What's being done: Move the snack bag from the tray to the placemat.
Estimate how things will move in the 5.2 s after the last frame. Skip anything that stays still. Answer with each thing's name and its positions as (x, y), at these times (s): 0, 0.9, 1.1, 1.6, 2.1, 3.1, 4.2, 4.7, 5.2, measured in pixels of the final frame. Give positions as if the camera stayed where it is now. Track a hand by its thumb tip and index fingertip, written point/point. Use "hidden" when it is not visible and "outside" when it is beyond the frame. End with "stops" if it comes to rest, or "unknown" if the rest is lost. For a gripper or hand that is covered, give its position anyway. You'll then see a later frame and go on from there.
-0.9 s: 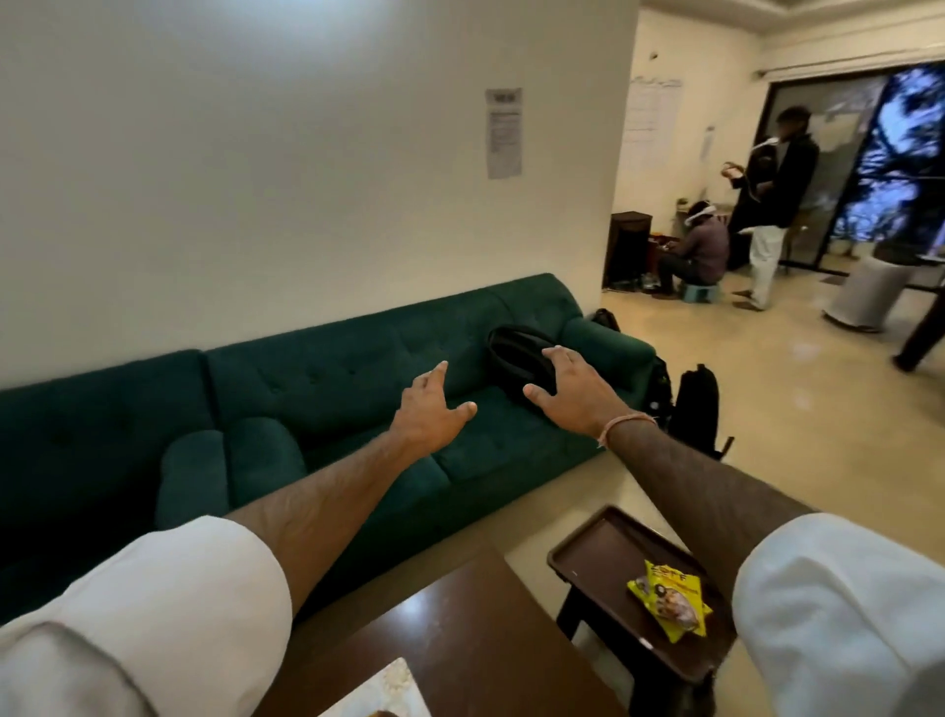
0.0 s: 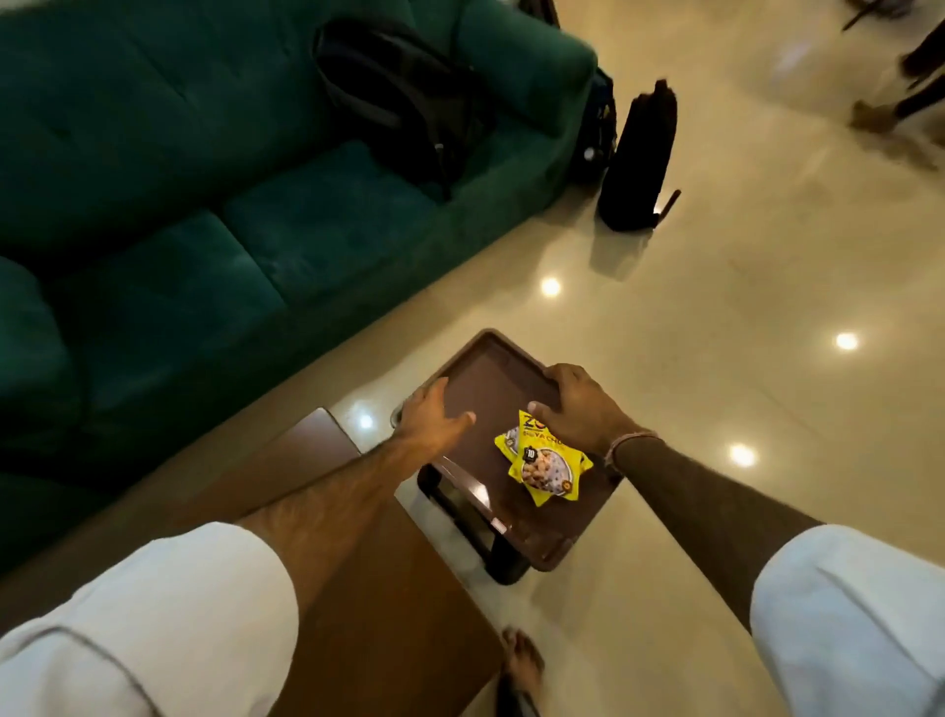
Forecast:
yellow Zoff soya chunks bag: (546, 458) (550, 450) (533, 438) (409, 357) outside hidden outside outside outside
yellow Zoff soya chunks bag: (515, 451) (519, 447) (500, 438) (355, 359) outside hidden outside outside outside
left hand: (474, 414)/(442, 377) (528, 446)/(522, 434) (515, 444)/(500, 426) (372, 345)/(380, 345) outside unknown
right hand: (528, 406)/(549, 379) (549, 448)/(559, 440) (538, 435)/(537, 428) (413, 349)/(412, 328) outside unknown

